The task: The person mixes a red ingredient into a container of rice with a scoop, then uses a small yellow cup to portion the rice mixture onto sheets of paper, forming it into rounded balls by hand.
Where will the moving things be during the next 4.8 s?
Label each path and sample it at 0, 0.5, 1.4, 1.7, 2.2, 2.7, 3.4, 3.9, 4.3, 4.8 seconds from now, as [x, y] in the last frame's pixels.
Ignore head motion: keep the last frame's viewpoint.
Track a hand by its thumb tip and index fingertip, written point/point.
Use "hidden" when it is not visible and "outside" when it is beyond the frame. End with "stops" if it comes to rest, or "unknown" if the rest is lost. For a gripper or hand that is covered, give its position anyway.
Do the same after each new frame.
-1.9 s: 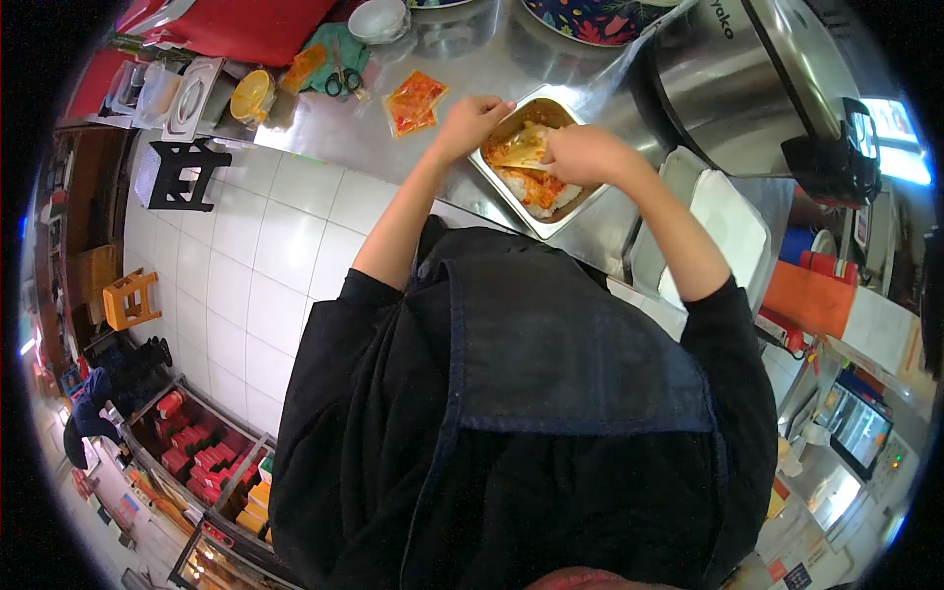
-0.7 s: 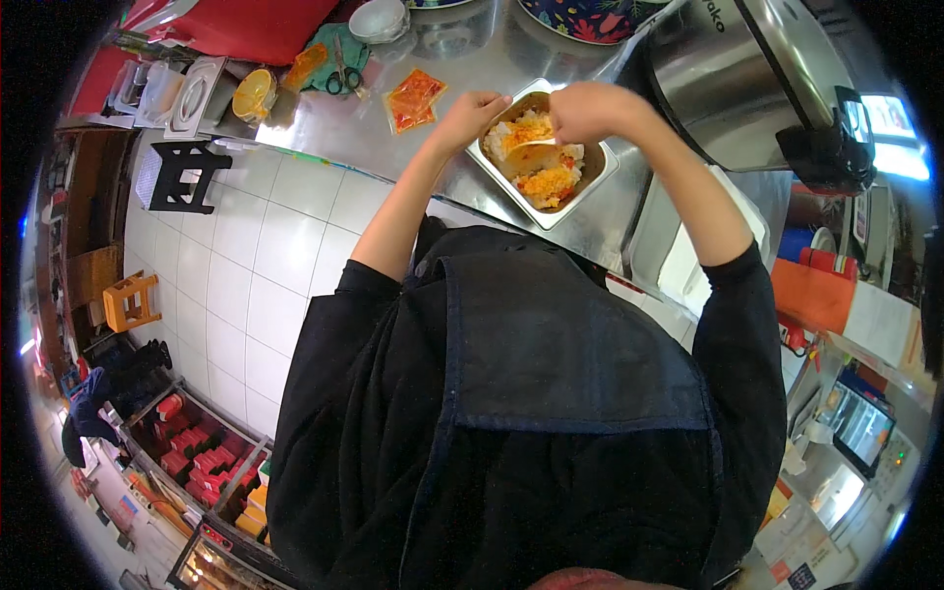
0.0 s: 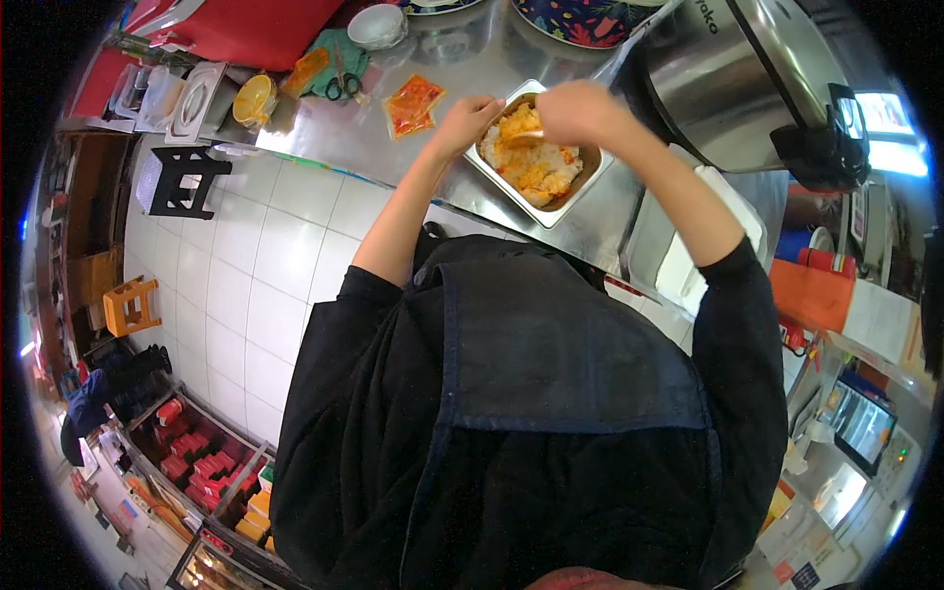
steel pan of rice: [538, 155] [539, 154] [530, 137] [529, 139] [528, 140] [535, 144] [539, 150] [538, 153] [535, 158] [530, 157]
white rice scoop: [527, 137] [559, 193] [552, 131] [527, 168] [557, 121] [552, 152] [515, 153] [554, 142] [526, 160] [547, 184]
left hand: [503, 105]/[503, 117] [493, 112]/[494, 132] [478, 139]/[488, 158] [470, 141]/[484, 157] [471, 139]/[483, 154] [474, 134]/[485, 150] [483, 121]/[488, 137] [482, 121]/[480, 141] [496, 108]/[488, 123] [503, 105]/[493, 114]
right hand: [558, 130]/[559, 124] [593, 186]/[602, 178] [566, 148]/[579, 154] [552, 191]/[562, 195] [591, 128]/[605, 132] [597, 161]/[597, 158] [559, 147]/[556, 145] [598, 140]/[597, 139] [557, 161]/[558, 154] [574, 183]/[573, 182]

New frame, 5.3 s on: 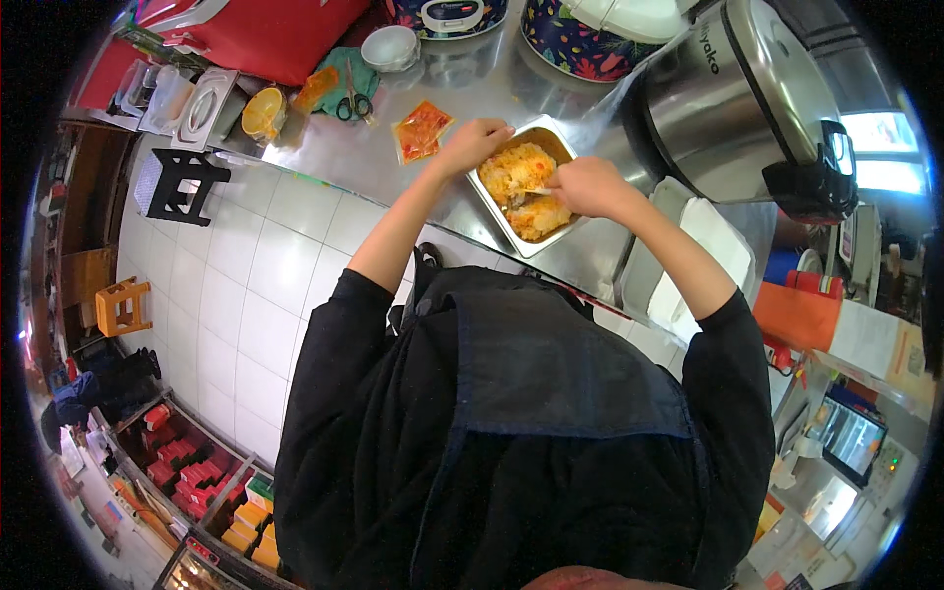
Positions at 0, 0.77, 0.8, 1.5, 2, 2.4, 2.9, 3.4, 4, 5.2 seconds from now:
steel pan of rice: [531, 186] [537, 183] [536, 181] [519, 175] [516, 176] [518, 175] [519, 171] [522, 173] [525, 168] [528, 166]
white rice scoop: [534, 190] [560, 161] [559, 162] [541, 150] [549, 154] [550, 160] [536, 184] [517, 165] [508, 181] [518, 170]
left hand: [515, 131]/[504, 143] [508, 125]/[497, 136] [509, 124]/[498, 136] [520, 106]/[508, 116] [520, 104]/[511, 116] [519, 104]/[509, 118] [520, 102]/[509, 115] [538, 107]/[527, 108] [536, 105]/[525, 106] [529, 99]/[518, 101]
right hand: [563, 194]/[559, 191] [573, 160]/[581, 162] [573, 159]/[582, 161] [554, 153]/[566, 151] [582, 172]/[596, 165] [592, 186]/[604, 180] [584, 202]/[595, 198] [557, 166]/[559, 163] [542, 177]/[544, 176] [563, 179]/[570, 177]

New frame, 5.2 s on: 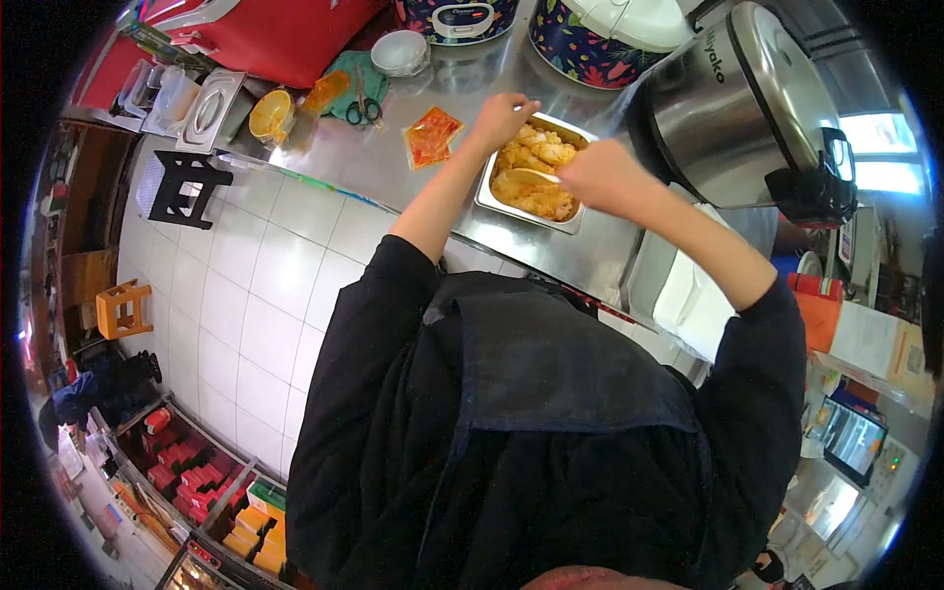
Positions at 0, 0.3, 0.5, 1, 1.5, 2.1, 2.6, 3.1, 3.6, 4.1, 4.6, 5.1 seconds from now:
steel pan of rice: [537, 173] [541, 173] [534, 171] [539, 171] [538, 173] [539, 176] [538, 170] [543, 172] [541, 172] [567, 181] [566, 188] [561, 189]
white rice scoop: [529, 177] [533, 189] [533, 182] [537, 198] [544, 142] [553, 170] [542, 162] [531, 157] [544, 147] [589, 166] [596, 224] [570, 218]
left hand: [538, 106]/[528, 107] [542, 106]/[532, 109] [536, 105]/[525, 109] [540, 105]/[530, 112] [540, 107]/[529, 115] [539, 110]/[527, 113] [539, 106]/[527, 113] [538, 104]/[527, 111] [532, 106]/[522, 113] [553, 120]/[538, 120] [556, 123]/[541, 126] [537, 117]/[532, 125]
right hand: [574, 187]/[580, 184] [571, 194]/[580, 186] [568, 171]/[574, 165] [574, 209]/[577, 208] [570, 145]/[573, 145] [595, 187]/[607, 180] [571, 166]/[573, 161] [561, 166]/[563, 166] [587, 152]/[590, 152] [603, 181]/[613, 182] [597, 215]/[599, 231] [587, 216]/[572, 224]

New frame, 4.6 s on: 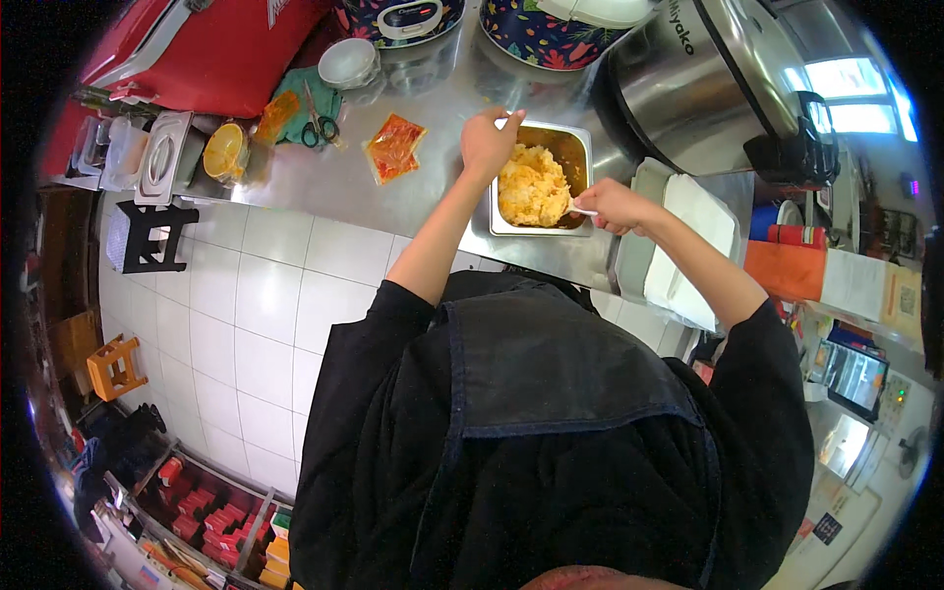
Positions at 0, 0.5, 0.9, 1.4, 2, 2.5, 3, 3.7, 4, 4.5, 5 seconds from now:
white rice scoop: [575, 212] [548, 209] [556, 195] [562, 193] [540, 173] [547, 190] [539, 170] [551, 154] [537, 175] [542, 189] [565, 163]
left hand: [521, 113]/[506, 118] [500, 110]/[495, 117] [505, 110]/[499, 118] [507, 110]/[500, 114] [507, 109]/[499, 117] [511, 108]/[504, 116] stops
right hand: [576, 204]/[579, 219] [565, 204]/[551, 215] [585, 205]/[571, 208] [599, 207]/[586, 216] [568, 196]/[573, 205] [576, 203]/[589, 201] [565, 184]/[569, 185] [573, 149]/[595, 163] [565, 181]/[573, 182] [569, 185]/[587, 181] [600, 149]/[600, 149]

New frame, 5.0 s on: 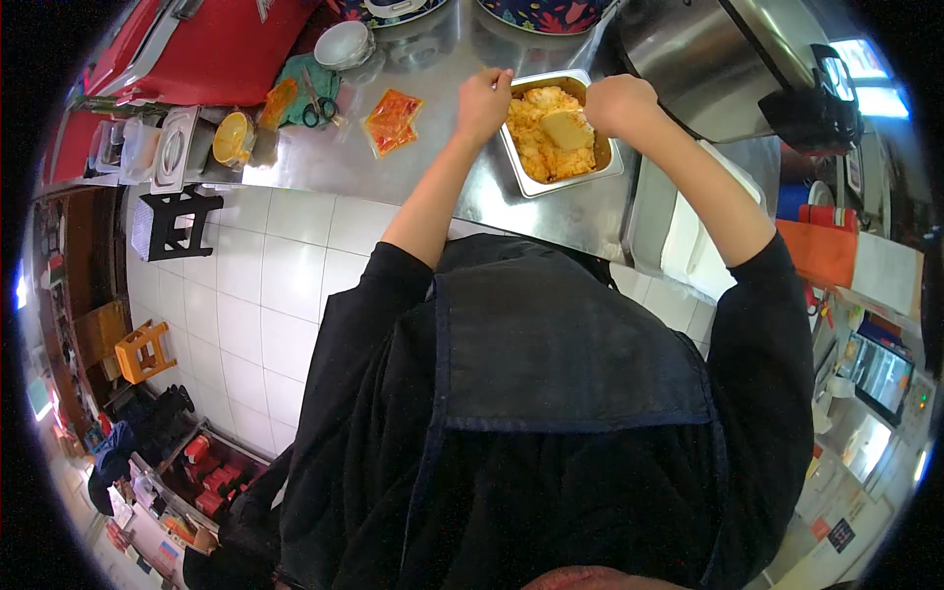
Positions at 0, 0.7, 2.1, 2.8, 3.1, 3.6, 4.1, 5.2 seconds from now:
white rice scoop: [568, 127] [564, 104] [558, 146] [567, 109] [540, 162] [521, 143] [574, 167] [548, 130]
left hand: [512, 71]/[506, 77] [511, 70]/[506, 79] [534, 76]/[517, 84] [532, 76]/[518, 83] [536, 78]/[520, 83] [532, 77]/[517, 81] [533, 77]/[519, 80] [523, 82]/[509, 89]
right hand: [604, 111]/[605, 111] [601, 110]/[610, 116] [583, 174]/[587, 174] [597, 110]/[609, 105] [576, 158]/[583, 152] [545, 163]/[548, 157] [616, 155]/[621, 155] [571, 158]/[574, 159]

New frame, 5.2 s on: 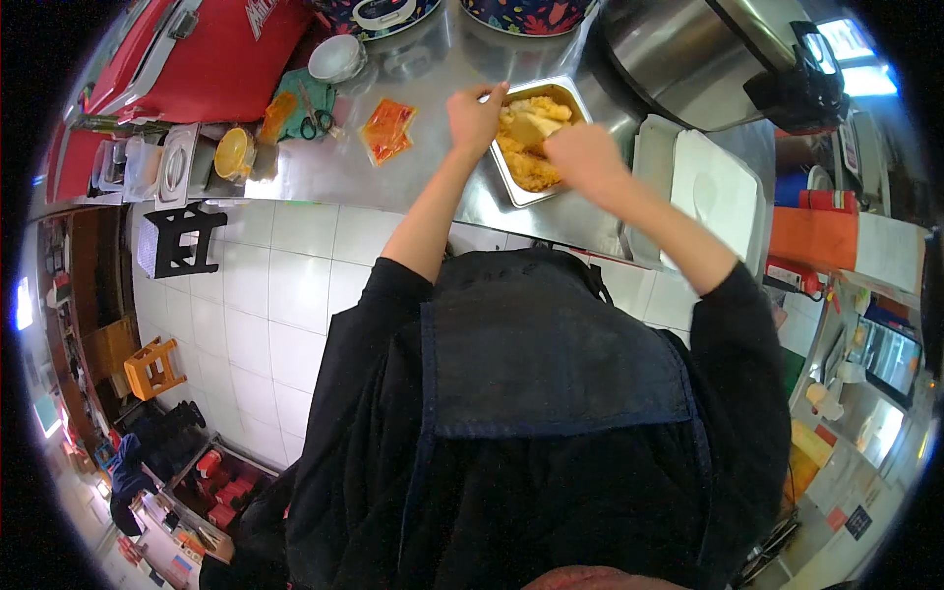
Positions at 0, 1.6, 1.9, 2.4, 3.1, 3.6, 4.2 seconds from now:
white rice scoop: [534, 130] [583, 141] [593, 144] hidden hidden hidden [567, 131]
small yellow cup: [234, 155] [234, 155] [234, 155] [243, 154] [233, 146] [244, 163] [357, 114]
translucent white plastic bowl: [338, 59] [338, 59] [338, 59] [338, 59] outside outside outside
left hand: [508, 86]/[495, 93] [359, 68]/[287, 56] [243, 182]/[240, 215] [258, 167]/[267, 171] [266, 126]/[228, 144] [257, 159]/[244, 161] [338, 109]/[375, 85]
right hand: [558, 156]/[562, 156] [616, 173]/[620, 165] [620, 187]/[624, 172] [479, 109]/[488, 68] outside outside [595, 113]/[627, 113]

